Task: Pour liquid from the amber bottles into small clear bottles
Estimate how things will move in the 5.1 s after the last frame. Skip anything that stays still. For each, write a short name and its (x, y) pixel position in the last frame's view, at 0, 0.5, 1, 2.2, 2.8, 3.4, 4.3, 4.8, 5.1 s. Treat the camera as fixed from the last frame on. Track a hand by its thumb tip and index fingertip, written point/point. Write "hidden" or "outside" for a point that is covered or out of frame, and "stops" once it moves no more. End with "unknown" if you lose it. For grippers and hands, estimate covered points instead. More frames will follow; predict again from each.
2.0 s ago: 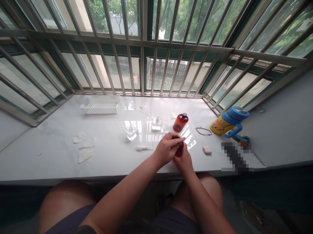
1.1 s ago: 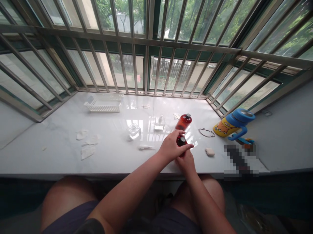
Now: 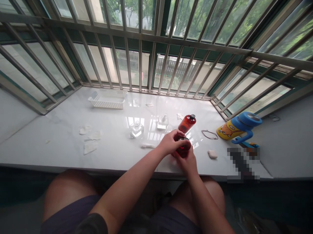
amber bottle with black cap: (183, 147) (184, 149) (183, 151) (112, 118) (106, 122) (104, 122) stops
small clear bottle: (136, 130) (136, 130) (136, 130) (136, 130) (136, 130) (138, 128) (144, 135) (152, 142) (152, 143)
white pump cap with tube: (148, 146) (148, 146) (148, 146) (148, 146) (148, 146) (148, 146) (156, 143) (158, 134) (156, 137)
left hand: (189, 140)/(183, 136) (197, 147)/(189, 141) (191, 149)/(192, 146) (113, 110)/(109, 108) (108, 113)/(100, 110) (145, 126)/(140, 123) (152, 139)/(146, 131) (160, 149)/(155, 139) (159, 150)/(157, 139)
right hand: (174, 152)/(182, 143) (175, 153)/(182, 144) (173, 154)/(180, 145) (174, 152)/(174, 149) (174, 151)/(174, 151) (172, 153)/(171, 152) (156, 147)/(154, 137) (158, 138)/(162, 132) (156, 140)/(159, 134)

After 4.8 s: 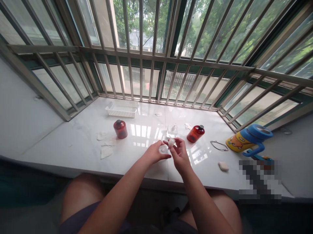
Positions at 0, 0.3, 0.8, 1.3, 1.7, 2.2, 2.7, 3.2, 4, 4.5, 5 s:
amber bottle with black cap: (120, 129) (120, 129) (120, 129) (120, 129) (120, 129) (120, 129) (120, 129) (120, 129) (120, 128) (160, 137) (179, 144)
small clear bottle: (163, 150) (163, 151) (164, 151) (164, 152) (164, 152) (164, 152) (163, 152) (164, 151) (187, 155) (201, 155) (204, 153)
white pump cap with tube: (171, 142) (168, 145) (167, 149) (166, 150) (166, 151) (165, 150) (165, 150) (165, 150) (191, 149) (205, 150) (208, 148)
left hand: (171, 157)/(166, 147) (171, 158)/(168, 147) (170, 158)/(165, 149) (171, 158)/(166, 149) (172, 158)/(165, 148) (172, 158)/(166, 149) (170, 158)/(165, 148) (167, 157)/(165, 150) (132, 129)/(118, 119) (164, 136)/(163, 131) (184, 127)/(173, 119)
right hand: (172, 146)/(174, 141) (169, 148)/(171, 142) (167, 154)/(170, 144) (168, 160)/(173, 147) (170, 160)/(175, 150) (170, 162)/(174, 149) (169, 158)/(173, 151) (162, 151)/(166, 147) (190, 150)/(194, 148) (205, 150)/(208, 146) (204, 145)/(208, 139)

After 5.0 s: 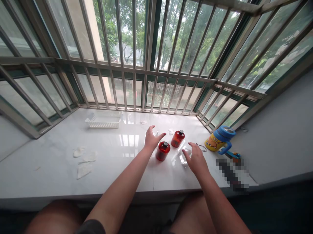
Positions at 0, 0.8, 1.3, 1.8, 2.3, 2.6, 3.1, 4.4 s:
amber bottle with black cap: (163, 151) (163, 151) (158, 142) (150, 138) stops
amber bottle with black cap: (178, 138) (154, 140) (147, 142) (147, 142) (147, 142) (143, 143) (162, 156) (164, 149)
small clear bottle: (185, 157) (183, 161) (183, 161) (185, 158) (180, 149) (177, 143) stops
small clear bottle: (156, 135) (115, 143) (107, 142) (107, 142) (109, 144) (115, 147) (120, 150) (119, 151)
left hand: (165, 134)/(156, 127) (120, 141)/(117, 137) (111, 141)/(108, 137) (111, 141)/(108, 138) (113, 142)/(110, 139) (119, 146)/(117, 142) (123, 149)/(121, 145) (122, 149)/(121, 145)
right hand: (184, 150)/(187, 143) (157, 134)/(157, 130) (164, 146)/(160, 134) (185, 158)/(180, 147) (164, 134)/(164, 130) (138, 138)/(141, 135) (159, 147)/(164, 140) (157, 137)/(163, 126)

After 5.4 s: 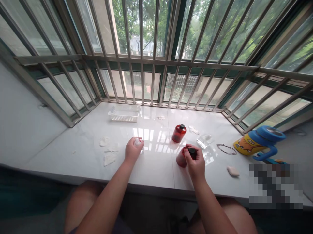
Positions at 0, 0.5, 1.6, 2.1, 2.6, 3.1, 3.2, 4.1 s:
small clear bottle: (138, 143) (139, 143) (148, 141) stops
left hand: (143, 142)/(141, 140) (143, 141)/(142, 140) (153, 140)/(150, 139) stops

